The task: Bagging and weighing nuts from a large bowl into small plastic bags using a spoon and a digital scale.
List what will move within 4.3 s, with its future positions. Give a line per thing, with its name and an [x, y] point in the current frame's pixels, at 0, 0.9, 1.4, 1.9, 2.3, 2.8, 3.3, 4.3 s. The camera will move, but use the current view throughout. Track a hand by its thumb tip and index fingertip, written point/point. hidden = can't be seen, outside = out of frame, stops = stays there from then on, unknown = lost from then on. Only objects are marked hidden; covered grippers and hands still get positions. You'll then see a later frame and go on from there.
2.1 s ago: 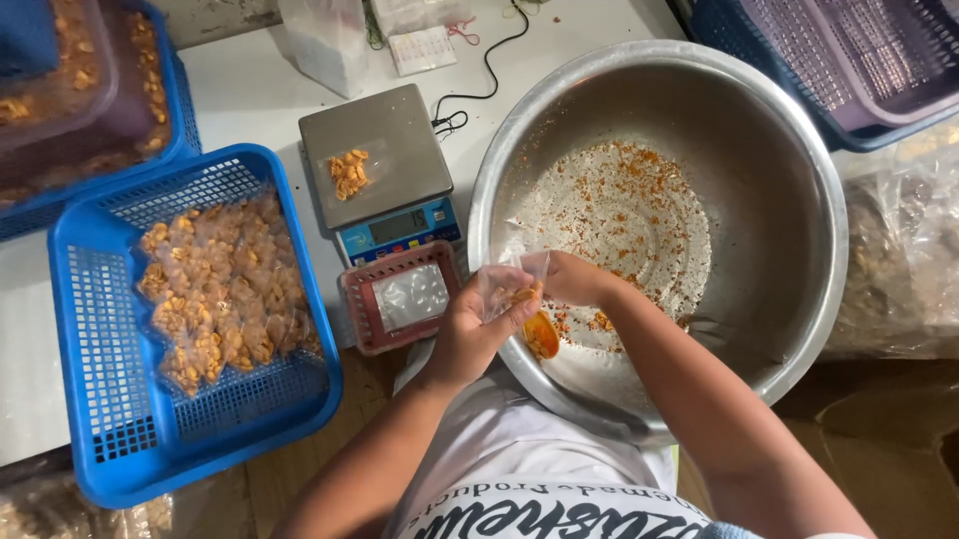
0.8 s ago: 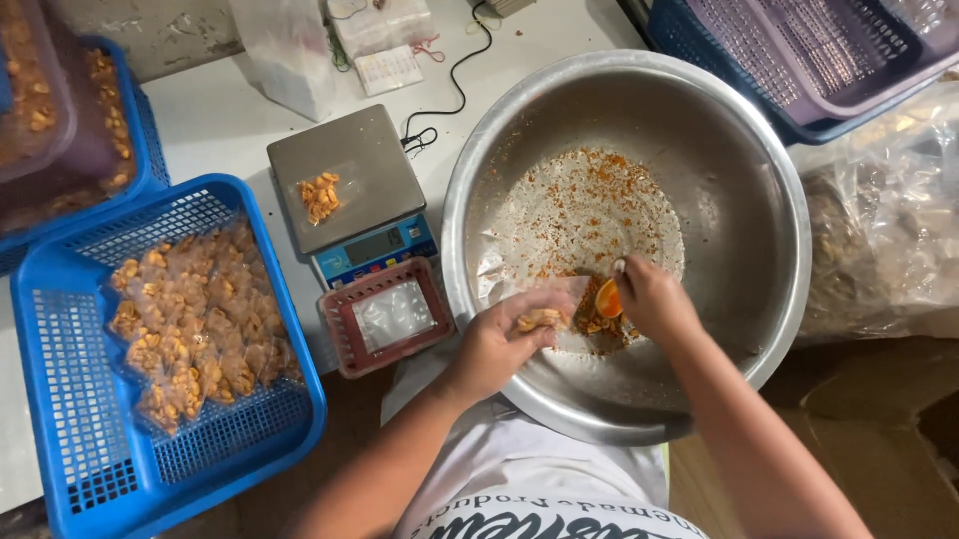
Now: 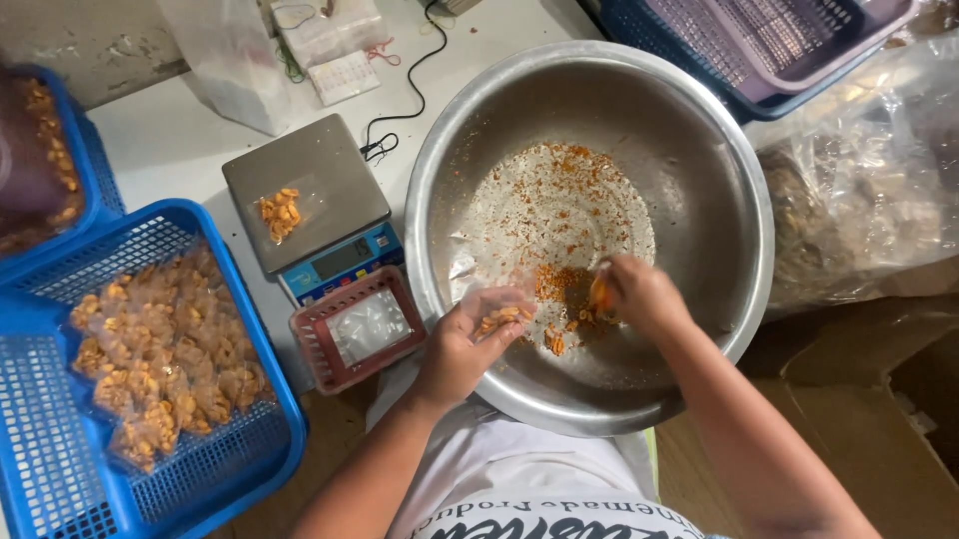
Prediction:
white plastic spoon stained orange: [602, 287] [628, 297] [602, 304] [562, 324] [526, 348] [498, 342] [542, 313] [530, 301]
small clear bag of nuts: [503, 310] [498, 312] [492, 314] [470, 315] [462, 319] [459, 318] [471, 316] [466, 313]
left hand: [523, 326]/[522, 290] [517, 326]/[519, 298] [509, 323]/[510, 295] [489, 324]/[487, 295] [485, 325]/[481, 295] [481, 327]/[477, 294] [490, 326]/[489, 298] [485, 324]/[480, 291]
right hand: [604, 284]/[606, 273] [629, 274]/[640, 272] [600, 281]/[612, 280] [556, 299]/[564, 297] [488, 318]/[498, 326] [477, 299]/[488, 311] [529, 288]/[539, 300] [539, 264]/[536, 275]

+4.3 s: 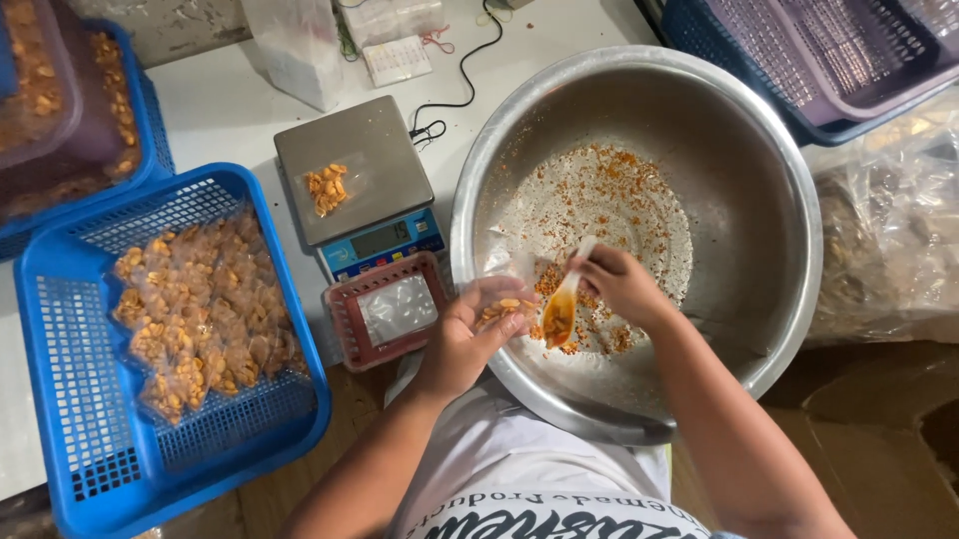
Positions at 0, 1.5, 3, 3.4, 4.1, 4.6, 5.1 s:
white plastic spoon stained orange: [563, 299] [650, 265] [571, 316] [567, 312] [545, 342] [534, 344] [560, 318]
left hand: [524, 317]/[521, 283] [518, 283]/[527, 278] [533, 313]/[532, 269] [536, 313]/[534, 270] [522, 314]/[519, 275] [527, 317]/[524, 277] [530, 317]/[527, 277]
right hand: [577, 263]/[572, 275] [665, 251]/[665, 247] [579, 292]/[574, 291] [578, 296]/[570, 292] [528, 309]/[532, 316] [525, 293]/[530, 303] [562, 292]/[562, 297]

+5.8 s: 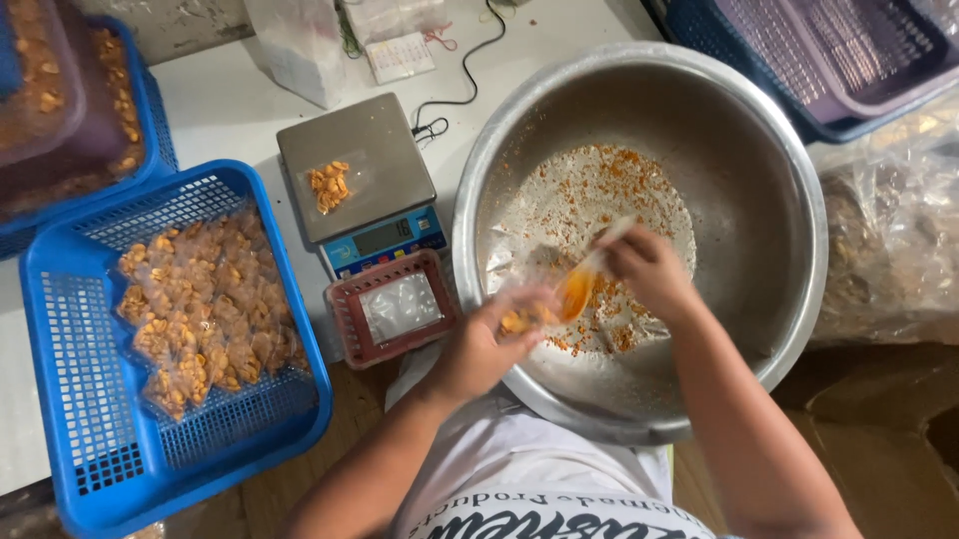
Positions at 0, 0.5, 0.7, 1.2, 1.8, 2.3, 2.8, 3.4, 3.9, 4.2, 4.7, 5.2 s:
white plastic spoon stained orange: [586, 277] [650, 261] [677, 251] [670, 294] [630, 328] [625, 296] [612, 305] [594, 311] [581, 322] [596, 294] [654, 243] [577, 351]
small clear bag of nuts: [524, 310] [557, 324] [560, 322] [357, 191] [356, 192] [356, 193] [356, 193] [365, 200] [406, 205] [524, 313] [544, 310] [356, 188]
small clear bag of nuts: [330, 186] [330, 186] [330, 186] [330, 186] [341, 159] [322, 130] [348, 140] stops
left hand: [548, 337]/[551, 287] [563, 350]/[581, 315] [577, 341]/[583, 308] [407, 200]/[344, 151] [329, 154]/[306, 127] [316, 125]/[299, 107] [340, 151]/[347, 137] [413, 218]/[384, 173] [367, 197]/[385, 190] [541, 344]/[559, 285] [559, 329]/[568, 294] [365, 200]/[378, 180]
right hand: [611, 247]/[600, 251] [715, 283]/[687, 280] [760, 262]/[753, 265] [724, 295]/[724, 286] [649, 318]/[644, 316] [646, 295]/[643, 280] [629, 295]/[625, 286] [610, 300]/[604, 296] [607, 300]/[601, 298] [629, 280]/[624, 278] [728, 240]/[719, 235] [599, 347]/[589, 339]

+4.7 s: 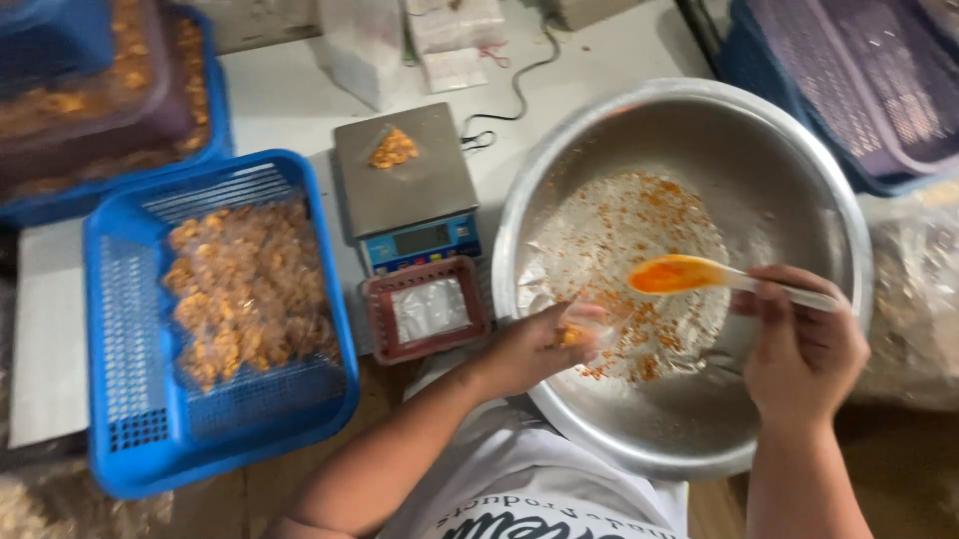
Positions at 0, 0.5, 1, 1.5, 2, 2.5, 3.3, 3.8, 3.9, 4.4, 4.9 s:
white plastic spoon stained orange: [707, 277] [612, 373] [592, 377] [594, 381] [593, 382] [594, 381] [595, 378] [609, 371] stops
small clear bag of nuts: [577, 329] [401, 191] [399, 185] [396, 177] [396, 177] [390, 174] [380, 169] [587, 346] [604, 350] [674, 333] [708, 311]
small clear bag of nuts: [393, 148] [393, 148] [394, 135] [336, 80] [312, 82] [404, 145] [388, 146] [374, 147] [374, 147] [400, 146] [611, 326]
left hand: [593, 350]/[603, 317] [409, 203]/[423, 185] [382, 156]/[395, 121] [374, 123]/[322, 86] [331, 105]/[293, 68] [423, 188]/[423, 186] [341, 144]/[349, 133] [580, 350]/[592, 348] [597, 363]/[610, 351] [411, 162]/[418, 161] [617, 366]/[645, 313]
right hand: [774, 282]/[765, 275] [623, 373]/[614, 364] [589, 383]/[575, 374] [589, 386]/[576, 380] [590, 386]/[576, 379] [594, 386]/[578, 380] [591, 382]/[578, 374] [598, 385]/[603, 309] [611, 386]/[605, 321] [680, 350]/[682, 334] [749, 311]/[747, 311]

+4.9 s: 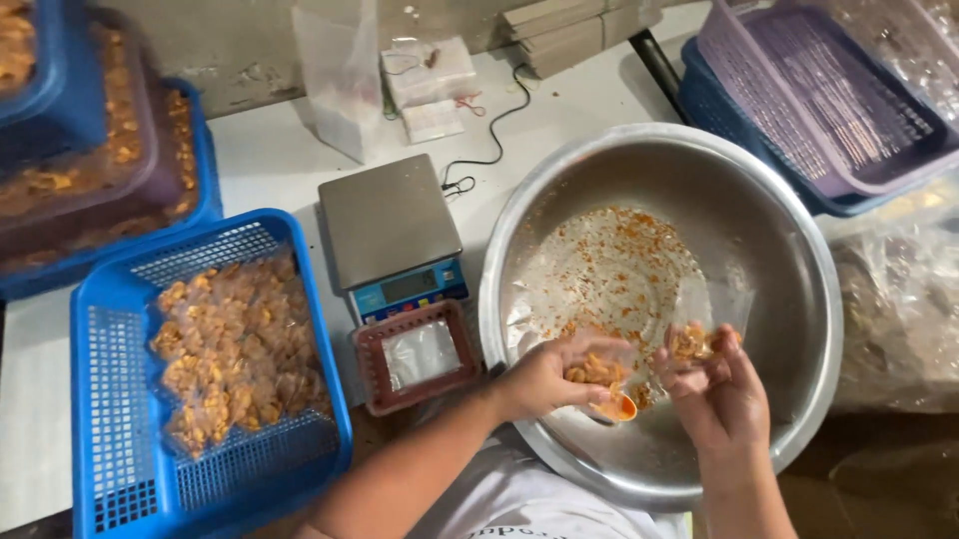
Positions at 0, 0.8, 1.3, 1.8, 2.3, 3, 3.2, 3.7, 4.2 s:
small clear bag of nuts: [691, 338] [694, 332] [679, 335] [667, 335] [673, 337] [672, 342] [676, 350] [654, 372] [562, 393]
small clear bag of nuts: [595, 367] [609, 367] [611, 366] [611, 363] [596, 369] [565, 332] [425, 206] [363, 229] [363, 229]
left hand: [608, 401]/[630, 346] [605, 394]/[625, 328] [610, 393]/[635, 331] [613, 396]/[633, 338] [610, 386]/[625, 354] [577, 311]/[591, 317] [432, 198]/[434, 198] [462, 305]/[455, 272] [547, 387]/[568, 374]
right hand: [728, 336]/[727, 337] [700, 349]/[701, 327] [682, 340]/[677, 324] [681, 334]/[671, 321] [686, 334]/[678, 330] [700, 335]/[682, 320] [709, 341]/[688, 327] [669, 378]/[651, 359] [575, 402]/[555, 374]

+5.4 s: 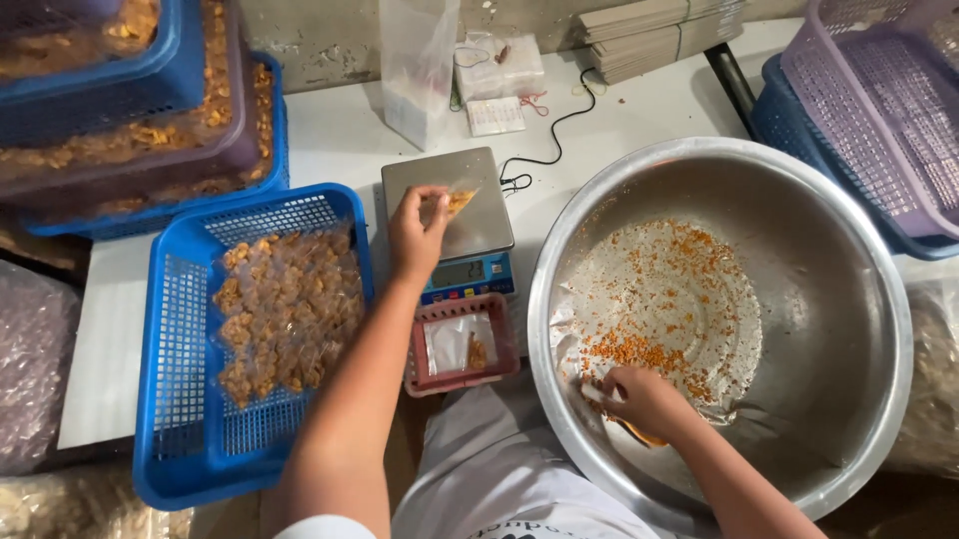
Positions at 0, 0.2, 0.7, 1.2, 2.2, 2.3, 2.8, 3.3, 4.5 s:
white plastic spoon stained orange: [629, 422] [648, 420] [714, 321] [675, 346] [698, 335] [696, 334] [793, 338] [759, 359] [718, 354]
small clear bag of nuts: [468, 347] [468, 347] [468, 347] [468, 347] [468, 347] [468, 347] [468, 347] [474, 343] [598, 369]
small clear bag of nuts: [454, 202] [494, 236] [622, 358] [629, 363] [628, 361] [630, 362] [489, 198] [435, 205] [435, 205]
left hand: [445, 197]/[443, 196] [474, 217]/[490, 219] [616, 391]/[637, 305] [634, 398]/[619, 285] [636, 406]/[638, 303] [635, 404]/[640, 306] [498, 189]/[504, 191] [484, 353]/[488, 316] [621, 396]/[607, 389]
right hand: [600, 402]/[606, 397] [631, 396]/[638, 394] [761, 343]/[745, 339] [707, 351]/[697, 339] [734, 320]/[728, 323] [734, 318]/[727, 322] [845, 327]/[845, 329] [801, 349]/[800, 352] [758, 346]/[754, 347]

